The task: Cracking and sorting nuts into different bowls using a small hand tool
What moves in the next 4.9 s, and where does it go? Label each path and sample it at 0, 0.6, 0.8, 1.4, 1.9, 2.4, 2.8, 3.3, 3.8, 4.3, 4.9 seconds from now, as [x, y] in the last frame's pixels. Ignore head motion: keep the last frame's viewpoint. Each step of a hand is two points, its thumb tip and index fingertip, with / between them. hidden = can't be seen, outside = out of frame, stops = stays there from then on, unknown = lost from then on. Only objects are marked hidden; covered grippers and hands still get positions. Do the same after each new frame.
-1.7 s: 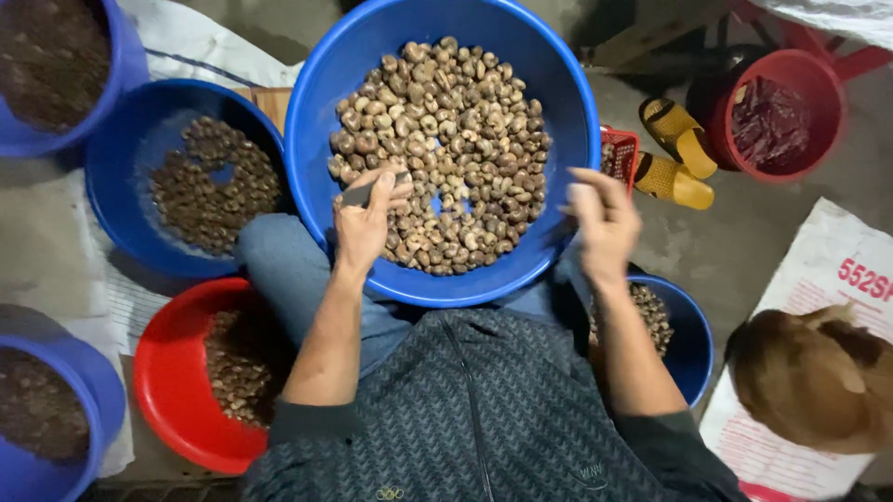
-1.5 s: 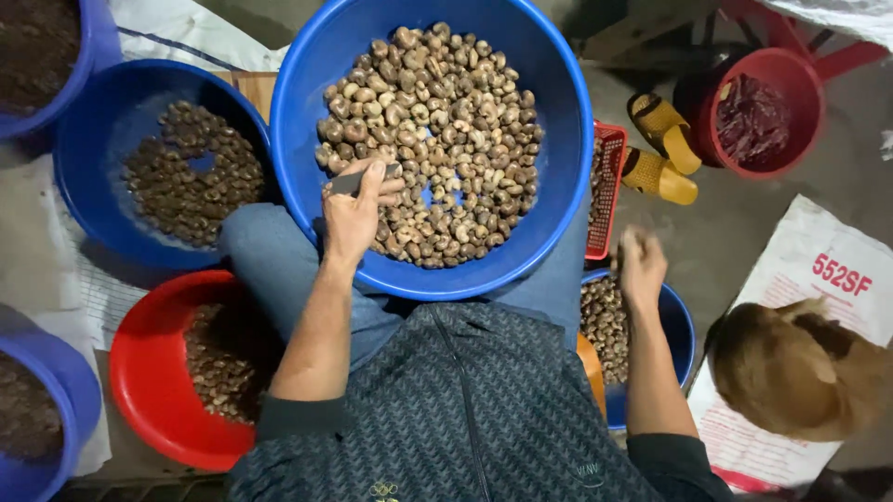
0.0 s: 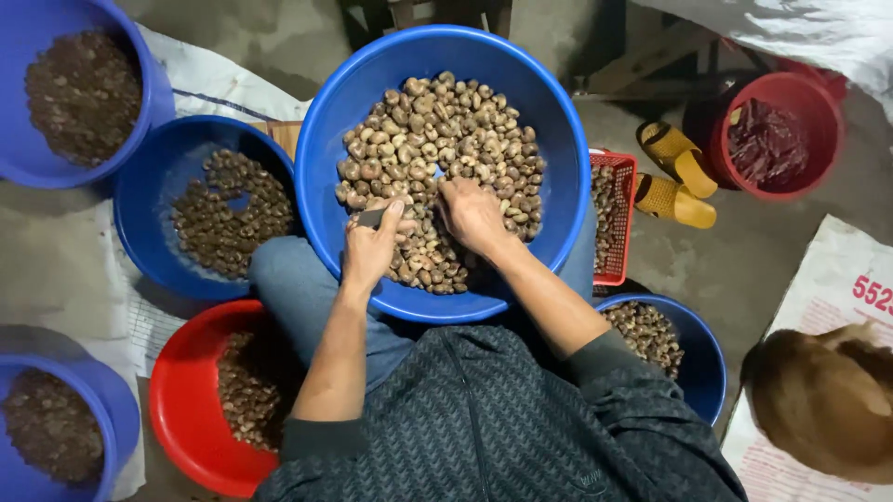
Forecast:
right hand: [443, 203]/[445, 194] [421, 201]/[417, 188] [418, 206]/[414, 189] [418, 209]/[415, 189] [417, 212]/[415, 192] [418, 211]/[416, 188] [417, 215]/[413, 187] [415, 216]/[412, 191] [418, 207]/[410, 196] [425, 197]/[411, 205] [429, 193]/[419, 200]

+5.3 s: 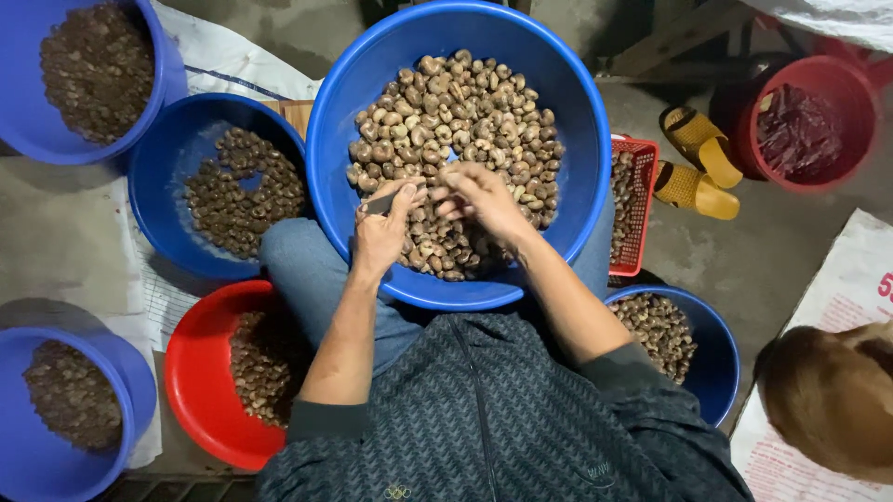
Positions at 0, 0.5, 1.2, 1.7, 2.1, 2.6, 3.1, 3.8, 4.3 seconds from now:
left hand: [410, 185]/[422, 181] [415, 188]/[421, 186] [395, 180]/[406, 175] [387, 179]/[397, 173] [411, 187]/[418, 179] stops
right hand: [449, 173]/[442, 171] [646, 266]/[648, 276] [624, 199]/[623, 183] [434, 257]/[417, 226] [435, 180]/[439, 172] [425, 191]/[423, 172] [427, 190]/[422, 172] stops

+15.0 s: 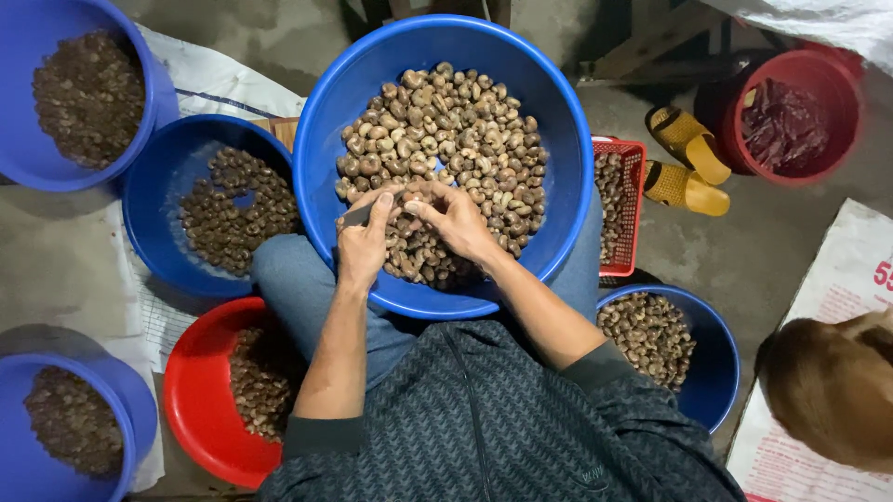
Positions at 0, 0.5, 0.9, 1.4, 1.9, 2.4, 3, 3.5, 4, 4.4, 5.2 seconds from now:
brown cashew nut: [403, 202] [406, 200] [407, 201] [406, 198] [477, 207] hidden hidden hidden hidden hidden hidden
left hand: [386, 194]/[397, 188] [390, 195]/[401, 188] [390, 195]/[401, 188] [391, 194]/[405, 186] [383, 190]/[396, 182] [391, 196]/[401, 190] [388, 193]/[395, 190] [366, 188]/[376, 182] [388, 191]/[396, 183] [381, 193]/[392, 183] [381, 193]/[393, 184]
right hand: [408, 207]/[407, 188] [413, 206]/[410, 186] [413, 206]/[410, 189] [414, 202]/[410, 192] [482, 196]/[480, 184] [624, 311]/[628, 316] [608, 194]/[609, 175] [412, 216]/[398, 208] [410, 184]/[408, 182] [412, 182]/[411, 179] [415, 183]/[416, 180]

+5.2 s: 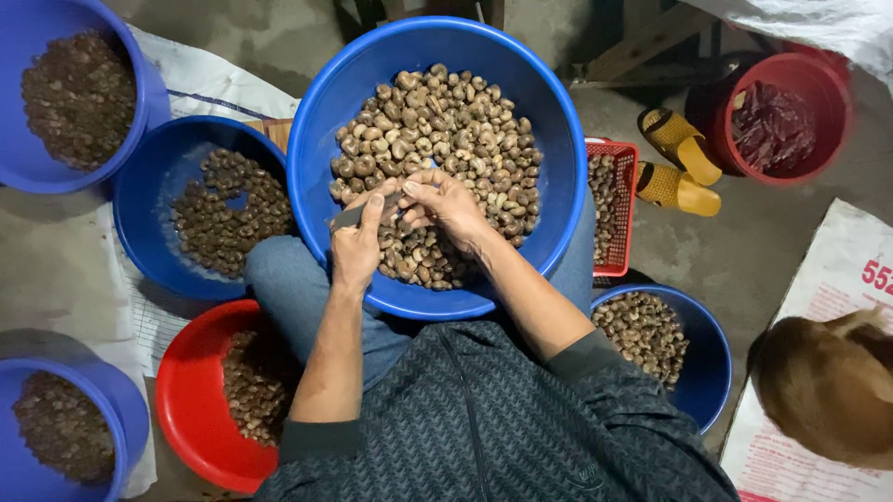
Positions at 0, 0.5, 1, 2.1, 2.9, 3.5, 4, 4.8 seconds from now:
right hand: [411, 186]/[412, 182] [408, 189]/[414, 182] [407, 189]/[413, 182] [405, 192]/[412, 186] [402, 200]/[393, 186] [407, 204]/[395, 183] [409, 200]/[396, 178] [407, 194]/[396, 179]

